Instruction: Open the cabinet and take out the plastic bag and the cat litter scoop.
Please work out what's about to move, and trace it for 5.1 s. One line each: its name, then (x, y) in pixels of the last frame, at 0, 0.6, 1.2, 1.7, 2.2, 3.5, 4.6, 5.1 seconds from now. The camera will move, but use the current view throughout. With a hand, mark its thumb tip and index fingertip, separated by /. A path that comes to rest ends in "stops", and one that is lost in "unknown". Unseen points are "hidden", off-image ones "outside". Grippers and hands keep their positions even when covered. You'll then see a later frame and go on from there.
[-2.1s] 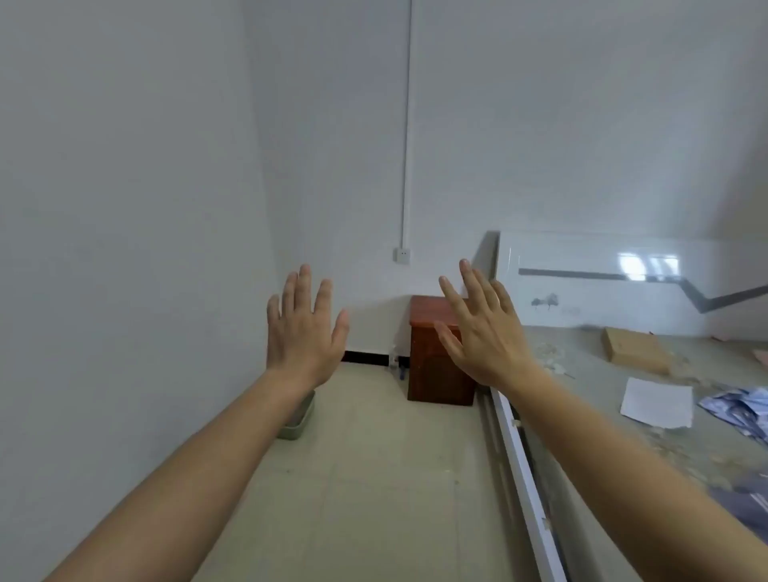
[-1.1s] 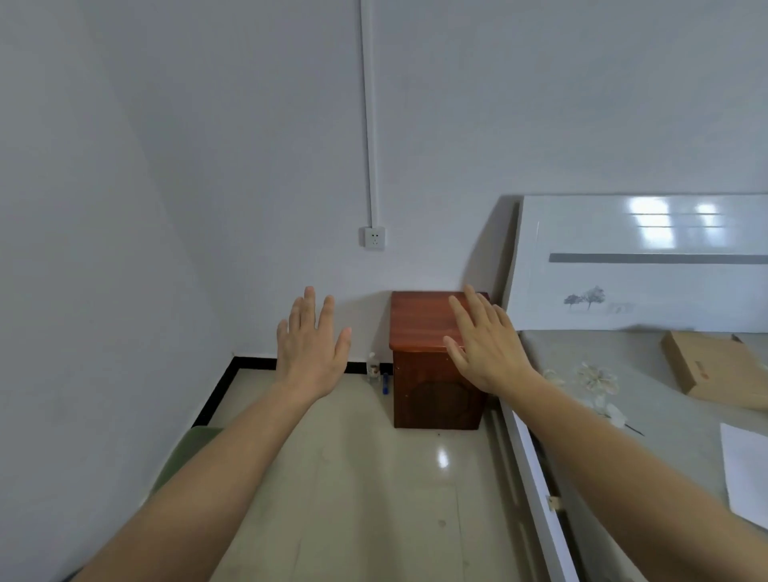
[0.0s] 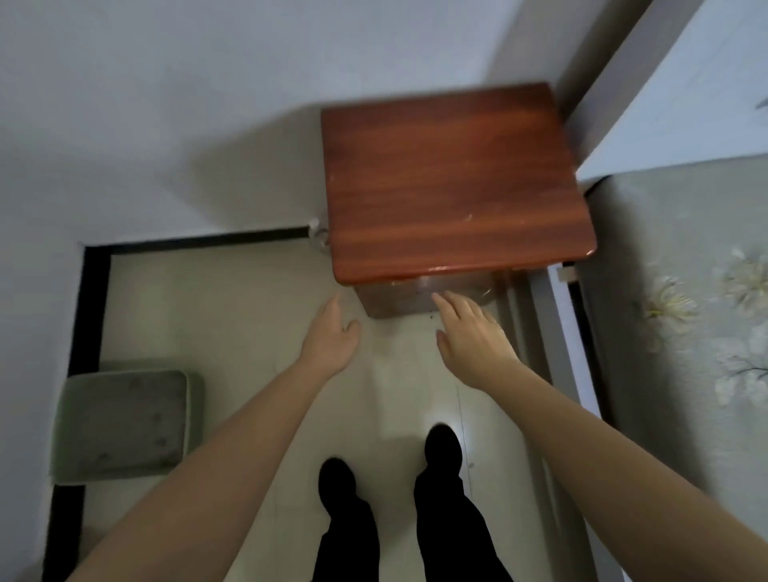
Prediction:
red-brown wooden cabinet door: (426, 299) (426, 299) (427, 297) (479, 314) (529, 349) (524, 306) stops
white slotted litter scoop: hidden hidden hidden hidden hidden (402, 253) (404, 265) (399, 278)
left hand: (355, 320)/(334, 292) (366, 318)/(364, 291) (360, 319)/(365, 307) (366, 314)/(361, 288) (370, 321)/(375, 311) (389, 296)/(390, 284) (394, 281)/(390, 281) (387, 303)/(383, 296)
right hand: (442, 329)/(440, 291) (416, 317)/(415, 287) (420, 316)/(423, 286) (408, 349)/(427, 348) (513, 427)/(522, 397) (424, 288)/(428, 261) (412, 285)/(424, 259) (425, 267)/(436, 264)

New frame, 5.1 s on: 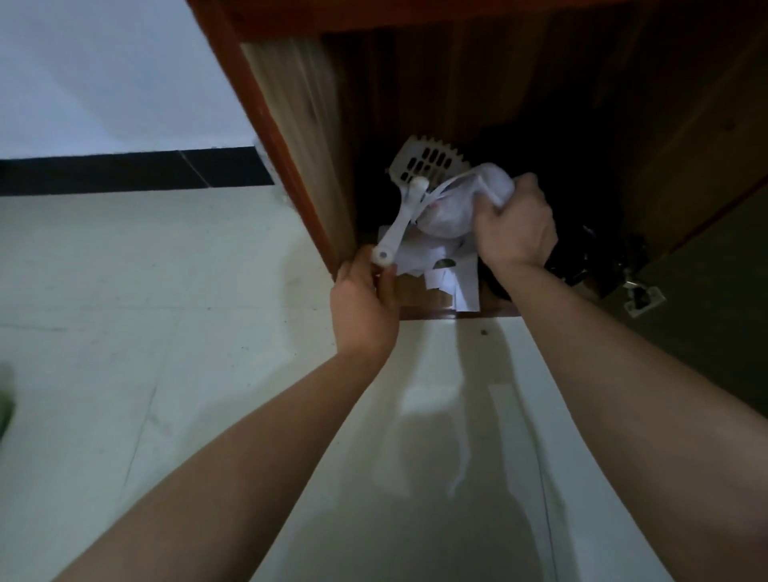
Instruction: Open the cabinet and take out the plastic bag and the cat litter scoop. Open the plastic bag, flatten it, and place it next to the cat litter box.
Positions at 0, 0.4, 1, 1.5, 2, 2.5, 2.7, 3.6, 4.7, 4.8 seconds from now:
red-brown wooden cabinet door: (714, 318) (714, 318) (714, 318) (714, 318) (714, 318) (714, 318) outside (528, 220) (477, 210) (477, 210)
white slotted litter scoop: (416, 186) (356, 221) (23, 368) outside outside stops
translucent plastic bag with red print: (462, 204) (396, 227) (131, 399) outside outside stops
left hand: (385, 265)/(379, 251) (329, 300)/(316, 275) outside outside outside (291, 273)/(235, 154) (339, 232)/(294, 132) (286, 258)/(305, 212) outside outside
right hand: (482, 188)/(509, 191) (397, 201)/(424, 188) (124, 387)/(181, 343) outside (79, 489)/(112, 410) unknown

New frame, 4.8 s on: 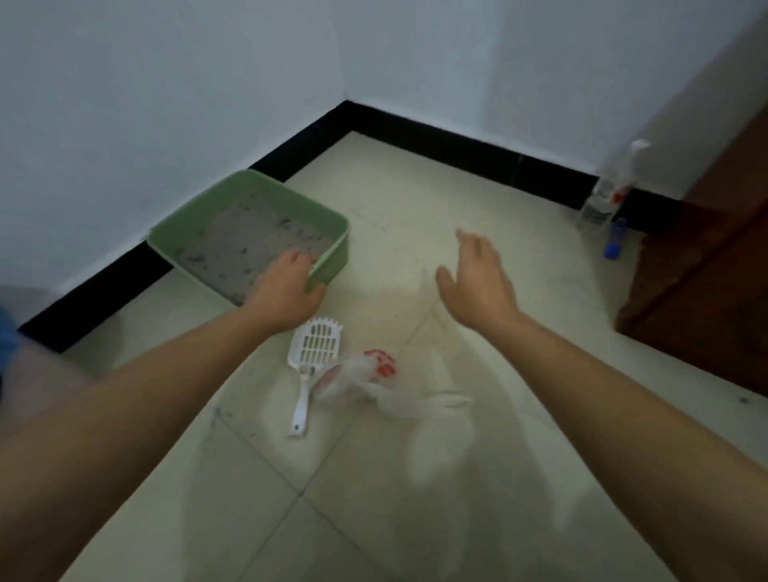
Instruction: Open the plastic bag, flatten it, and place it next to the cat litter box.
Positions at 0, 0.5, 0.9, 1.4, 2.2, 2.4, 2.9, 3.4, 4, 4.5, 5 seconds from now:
translucent plastic bag with red print: (372, 384) (351, 371) (362, 384) (188, 347) (163, 366) (151, 369) (142, 377) (190, 377) (184, 385) (207, 387) (213, 387)
left hand: (322, 281)/(311, 260) (260, 371)/(263, 369) (258, 359)/(259, 364) (133, 341)/(157, 352) (130, 356)/(137, 363) (123, 358)/(129, 367) (116, 365)/(118, 374) (143, 387)/(130, 373) (165, 387)/(156, 372) (204, 408)/(170, 368) (208, 416)/(180, 373)
right hand: (443, 266)/(466, 230) (301, 376)/(308, 374) (323, 396)/(323, 326) (190, 314)/(196, 314) (195, 304)/(206, 276) (172, 333)/(145, 312) (171, 372)/(137, 372) (216, 354)/(214, 336) (176, 338)/(168, 325) (234, 396)/(210, 344) (245, 387)/(203, 349)

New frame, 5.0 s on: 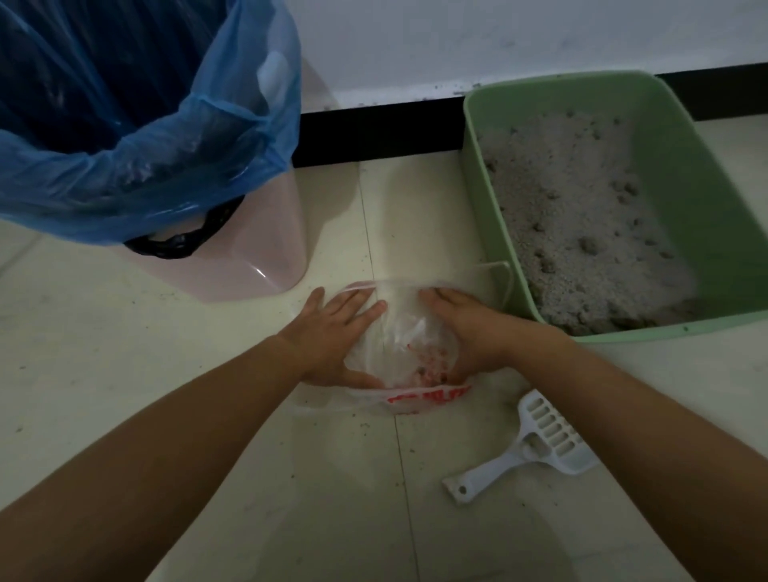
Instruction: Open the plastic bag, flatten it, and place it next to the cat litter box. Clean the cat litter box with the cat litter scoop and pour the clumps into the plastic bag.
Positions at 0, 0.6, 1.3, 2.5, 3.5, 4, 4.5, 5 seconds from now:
white slotted litter scoop: (538, 442) (538, 442) (703, 178) (664, 167) (645, 281) (610, 269) (640, 202) (669, 198)
translucent plastic bag with red print: (406, 348) (412, 332) stops
left hand: (382, 382)/(383, 297) (390, 322)/(362, 288) (448, 258)/(427, 267) (504, 216)/(495, 239) (511, 238)/(485, 229) (505, 243)/(484, 238) stops
right hand: (439, 382)/(422, 286) (486, 441)/(487, 399) outside/(751, 139) (674, 174)/(718, 178) (676, 274)/(664, 271) (645, 265)/(661, 286) (685, 217)/(700, 248) (718, 220)/(718, 248)

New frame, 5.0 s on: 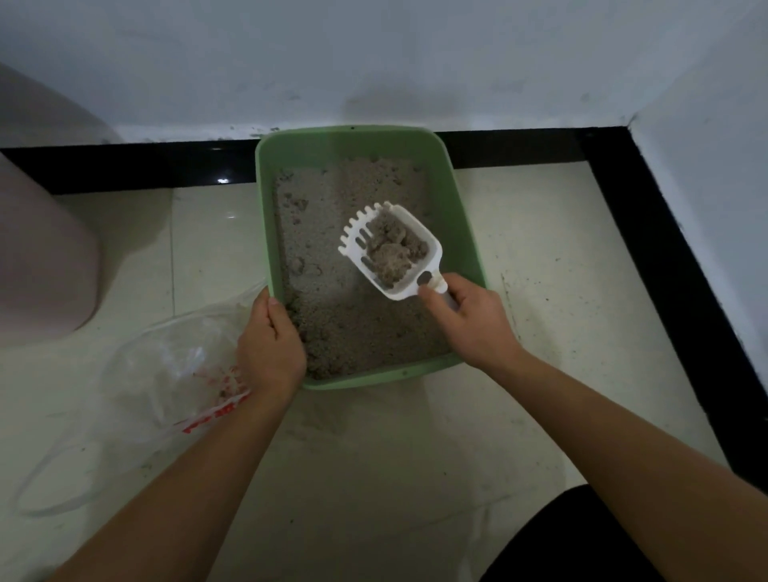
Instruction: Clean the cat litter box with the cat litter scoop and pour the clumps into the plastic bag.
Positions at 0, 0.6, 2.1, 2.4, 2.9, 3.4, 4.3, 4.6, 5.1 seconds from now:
white slotted litter scoop: (404, 262) (396, 256) (230, 345) (175, 367) (185, 308) (417, 242) (421, 238) (413, 219) (403, 218)
left hand: (271, 299)/(266, 287) (270, 298)/(266, 286) (133, 379)/(121, 349) (107, 429)/(112, 389) (119, 413)/(119, 382) (302, 239)/(251, 221) (294, 252)/(253, 221) stops
right hand: (425, 287)/(433, 306) (416, 284)/(423, 300) (262, 343)/(267, 330) (235, 349)/(218, 331) (238, 318)/(216, 274) (419, 257)/(426, 270) (425, 254)/(430, 266) (414, 232)/(416, 236) (406, 251)/(425, 256)

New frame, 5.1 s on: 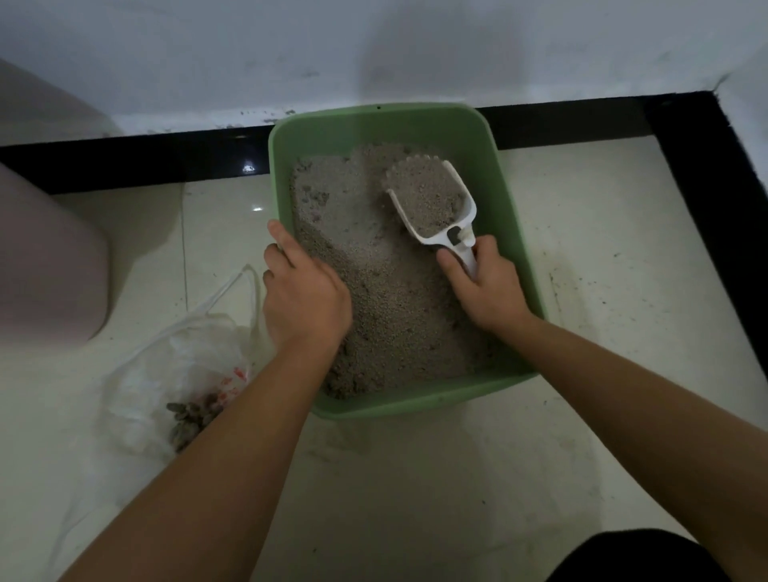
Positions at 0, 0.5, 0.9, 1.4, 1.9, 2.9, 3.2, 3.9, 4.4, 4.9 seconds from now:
white slotted litter scoop: (439, 214) (440, 248) (426, 247) (406, 325) (366, 342) (245, 313) (193, 336) (277, 237) (448, 182) (381, 207)
translucent plastic bag with red print: (178, 396) (178, 396) (178, 396) (178, 396) (178, 396) (186, 358) (162, 359) (172, 351) (168, 290) (168, 290)
left hand: (315, 256)/(266, 221) (304, 250)/(268, 218) (283, 250)/(269, 219) (282, 276)/(309, 277) (274, 297)/(316, 303) (175, 277)/(170, 279) (163, 264)/(150, 257) (163, 230)/(174, 239) (285, 208)/(262, 178) (277, 205)/(273, 183)
right hand: (444, 253)/(464, 257) (463, 285)/(477, 277) (431, 288)/(461, 280) (421, 351)/(451, 354) (386, 361)/(422, 375) (259, 325)/(316, 341) (243, 348)/(248, 347) (282, 274)/(320, 271) (461, 194)/(486, 208) (393, 203)/(432, 226)

